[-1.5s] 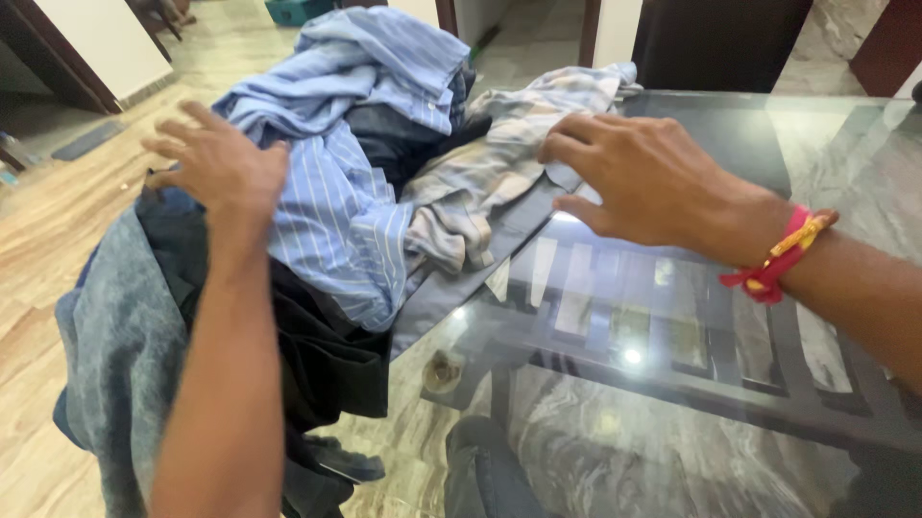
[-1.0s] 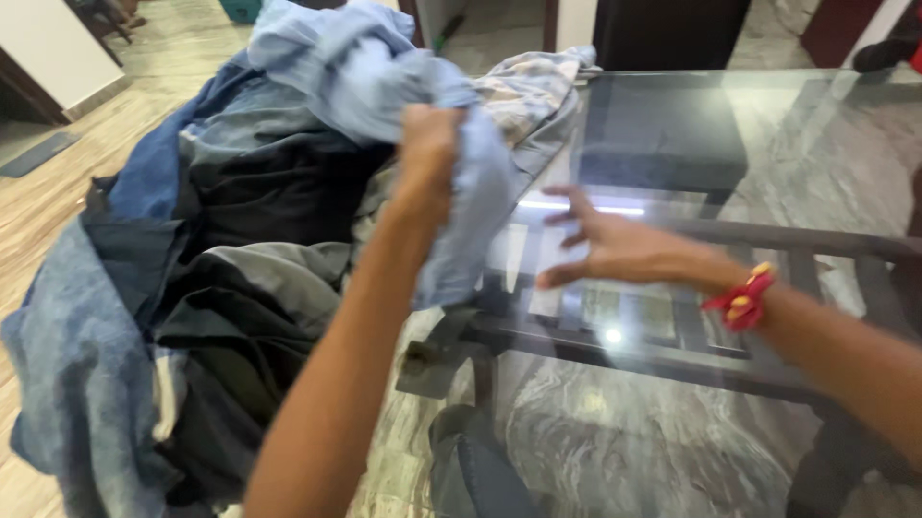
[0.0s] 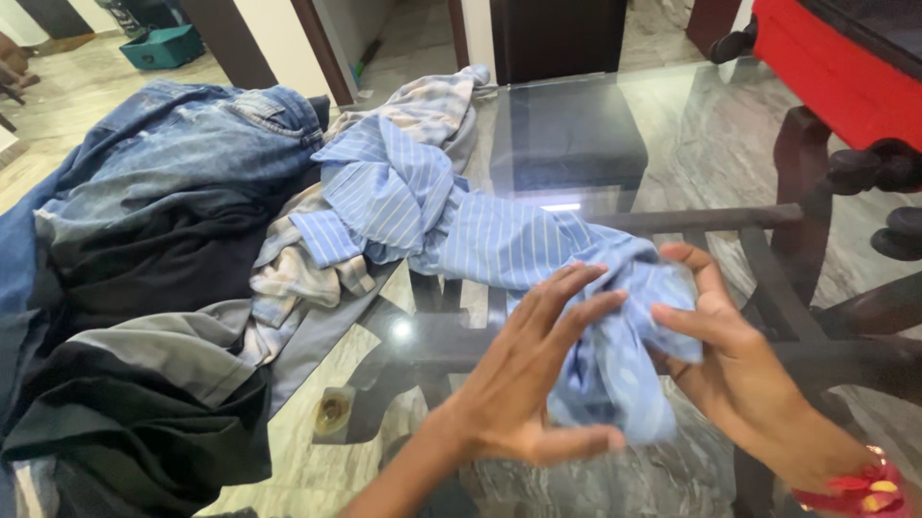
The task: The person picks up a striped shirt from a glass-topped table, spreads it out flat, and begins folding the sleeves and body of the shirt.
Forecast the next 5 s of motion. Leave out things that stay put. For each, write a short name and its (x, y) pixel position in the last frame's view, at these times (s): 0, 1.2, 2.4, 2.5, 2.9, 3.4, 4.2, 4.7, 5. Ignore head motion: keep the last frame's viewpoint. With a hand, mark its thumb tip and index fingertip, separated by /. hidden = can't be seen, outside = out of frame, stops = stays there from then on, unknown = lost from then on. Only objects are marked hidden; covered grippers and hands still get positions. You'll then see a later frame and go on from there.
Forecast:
light blue striped shirt: (519, 252) (516, 255) (550, 309) (559, 308) (566, 309) (570, 309) (584, 304) (601, 304) (690, 294)
left hand: (618, 451)/(610, 295) (458, 246)/(447, 231) (434, 395)/(520, 324) (447, 361)/(514, 295) (493, 334)/(579, 278) (519, 398)/(584, 347) (490, 238)/(451, 227) (553, 262)/(505, 238) (641, 270)/(598, 227)
right hand: (664, 312)/(663, 255) (716, 260)/(730, 259) (772, 365)/(695, 305) (738, 314)/(703, 275) (670, 335)/(640, 290) (712, 346)/(668, 334) (676, 236)/(667, 215) (666, 283)/(644, 259) (789, 272)/(760, 244)

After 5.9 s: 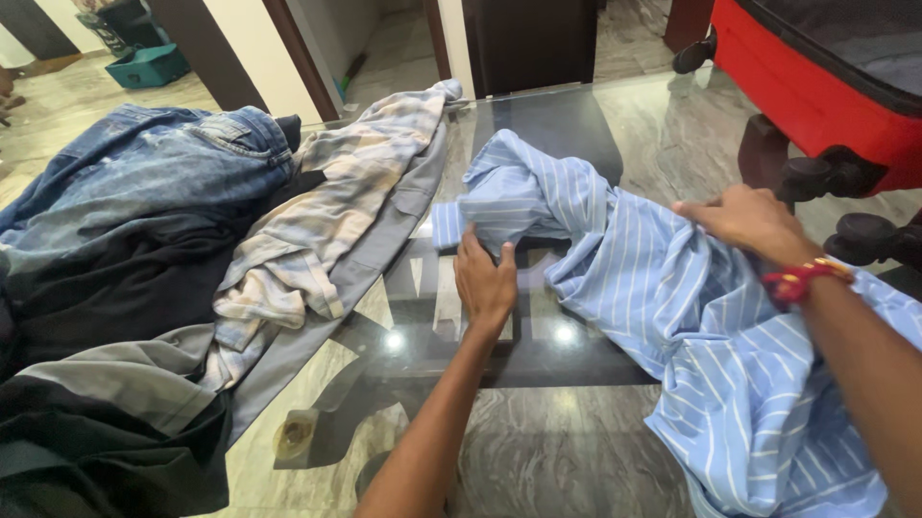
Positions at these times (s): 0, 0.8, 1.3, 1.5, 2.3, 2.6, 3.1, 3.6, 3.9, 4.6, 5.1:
light blue striped shirt: (684, 295) (667, 306) (672, 302) (663, 321) (642, 352) (649, 348) (630, 344) (636, 325) (631, 322) (607, 358) (605, 360)
left hand: (507, 243)/(470, 225) (492, 199)/(501, 211) (465, 209)/(508, 223) (456, 224)/(494, 236) (578, 429)/(568, 353) (562, 476)/(546, 374) (542, 349)/(523, 324) (561, 201)/(532, 203) (518, 161)/(521, 168) (373, 294)/(366, 294) (364, 320)/(343, 286)
right hand: (681, 210)/(707, 217) (641, 163)/(626, 158) (507, 365)/(491, 385) (474, 489)/(479, 481) (635, 323)/(635, 293) (656, 305)/(655, 275) (611, 353)/(607, 314) (603, 403)/(591, 367) (602, 396)/(594, 366) (623, 283)/(625, 271) (591, 259)/(593, 228)

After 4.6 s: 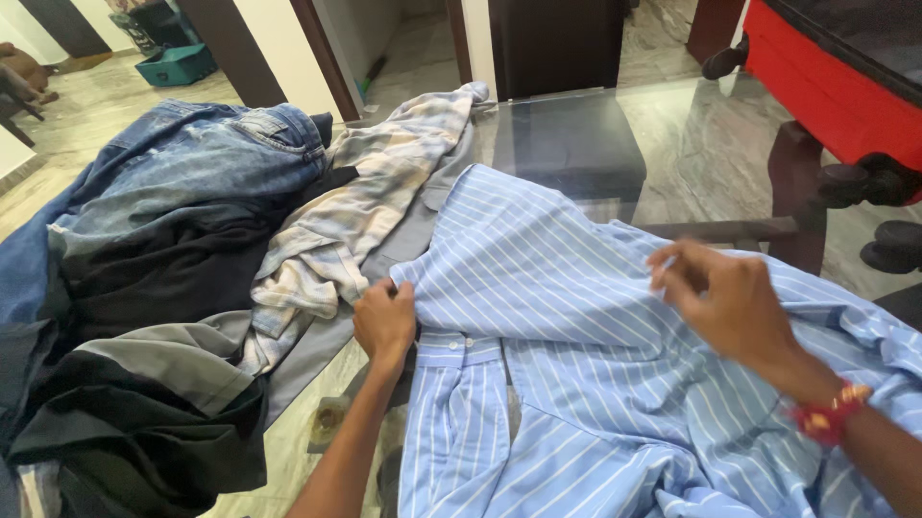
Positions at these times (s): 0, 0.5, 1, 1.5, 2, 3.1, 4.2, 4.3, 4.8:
light blue striped shirt: (634, 353) (630, 356) (631, 355) (630, 346) (620, 380) (616, 338) (621, 367) (619, 363) (606, 314)
left hand: (403, 283)/(395, 284) (393, 308)/(374, 274) (495, 317)/(474, 272) (499, 326)/(475, 277) (482, 290)/(459, 305) (505, 324)/(460, 279) (566, 268)/(543, 243) (572, 239)/(544, 234) (488, 228)/(452, 206)
right hand: (653, 278)/(655, 266) (619, 256)/(621, 226) (673, 228)/(678, 206) (709, 212)/(742, 214) (576, 347)/(593, 332) (661, 115)/(690, 81) (690, 282)/(652, 246) (689, 264)/(669, 241) (809, 94)/(802, 86)

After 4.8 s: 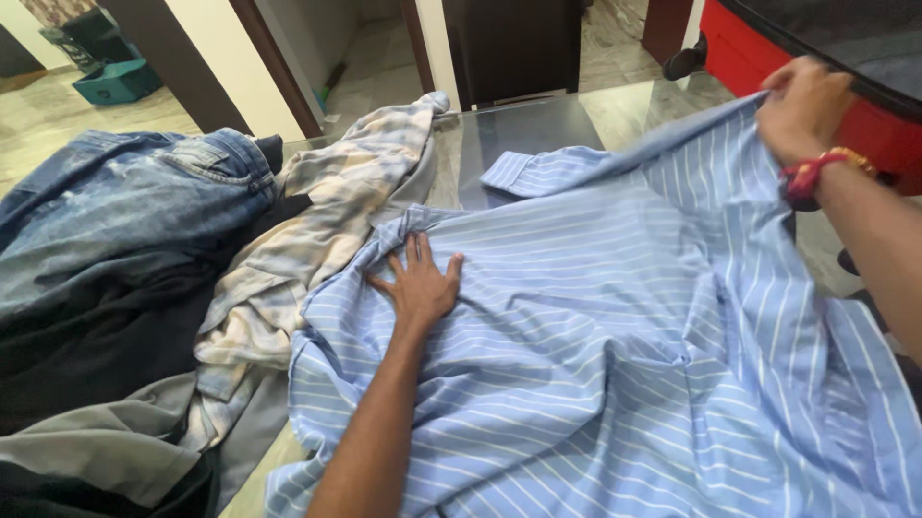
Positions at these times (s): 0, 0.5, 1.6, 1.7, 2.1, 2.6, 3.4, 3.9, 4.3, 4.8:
light blue striped shirt: (591, 338) (577, 336) (511, 286) (511, 289) (544, 294) (580, 310) (578, 305) (586, 305) (580, 295) (576, 288)
left hand: (459, 256)/(418, 233) (469, 260)/(449, 226) (387, 228)/(354, 201) (386, 229)/(353, 202) (395, 239)/(386, 213) (450, 252)/(433, 230) (399, 206)/(397, 190) (408, 202)/(402, 207) (394, 185)/(384, 186) (452, 215)/(439, 194)
right hand: (779, 95)/(771, 87) (665, 215)/(650, 204) (553, 201)/(562, 165) (554, 200)/(564, 165) (599, 202)/(609, 165) (668, 220)/(673, 180) (679, 204)/(689, 173) (682, 207)/(688, 175) (673, 202)/(690, 163) (636, 180)/(651, 155)

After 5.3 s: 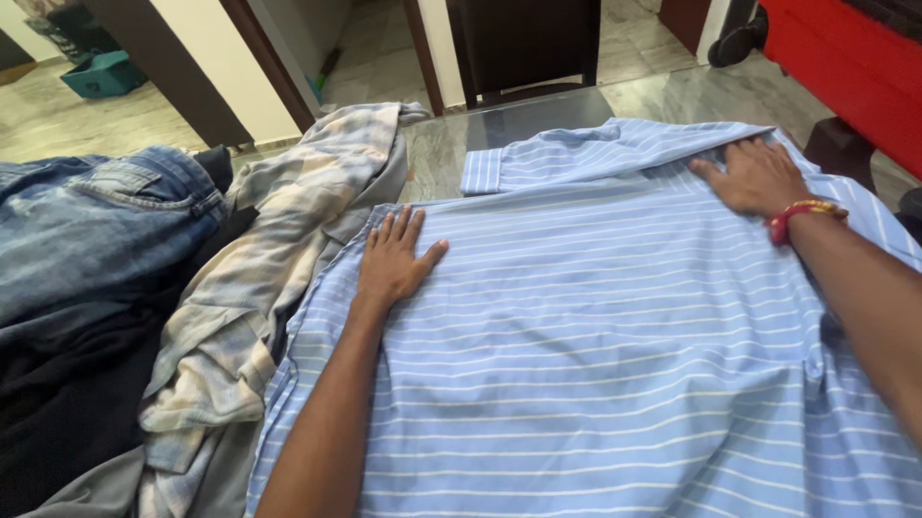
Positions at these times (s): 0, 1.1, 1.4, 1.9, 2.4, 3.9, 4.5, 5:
light blue striped shirt: (591, 324) (571, 303) (581, 309) (595, 326) (595, 329) (642, 446) (658, 467) (644, 458)
left hand: (444, 246)/(417, 210) (436, 239)/(410, 205) (437, 240)/(411, 205) (440, 248)/(416, 212) (439, 240)/(415, 208) (451, 466)/(408, 397) (411, 425)/(336, 394) (319, 377)/(284, 362)
right hand: (692, 164)/(726, 141) (617, 85)/(637, 31) (658, 156)/(647, 147) (732, 207)/(734, 166) (733, 188)/(724, 143) (875, 455)/(874, 372) outside (904, 343)/(911, 308)

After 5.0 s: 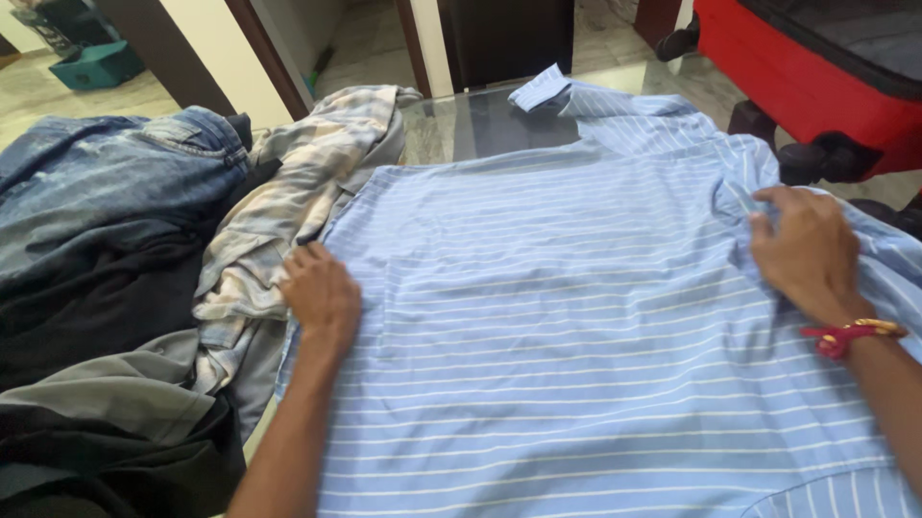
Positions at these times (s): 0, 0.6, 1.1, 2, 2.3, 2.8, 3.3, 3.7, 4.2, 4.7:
light blue striped shirt: (583, 309) (566, 305) (570, 302) (549, 275) (551, 253) (558, 252) (554, 245) (562, 254) (566, 263) (561, 267)
left hand: (343, 269)/(316, 256) (310, 257)/(281, 253) (371, 259)/(340, 238) (415, 214)/(390, 191) (420, 190)/(396, 169) (416, 182)/(403, 184) (487, 313)/(458, 268) (419, 322)/(383, 283) (375, 327)/(329, 293) (323, 353)/(309, 309)
right hand: (754, 219)/(760, 197) (753, 221)/(765, 192) (706, 218)/(737, 181) (633, 188)/(650, 154) (630, 162)/(645, 131) (638, 150)/(656, 115) (657, 263)/(675, 221) (736, 296)/(765, 241) (787, 303)/(808, 251) (774, 279)/(791, 231)

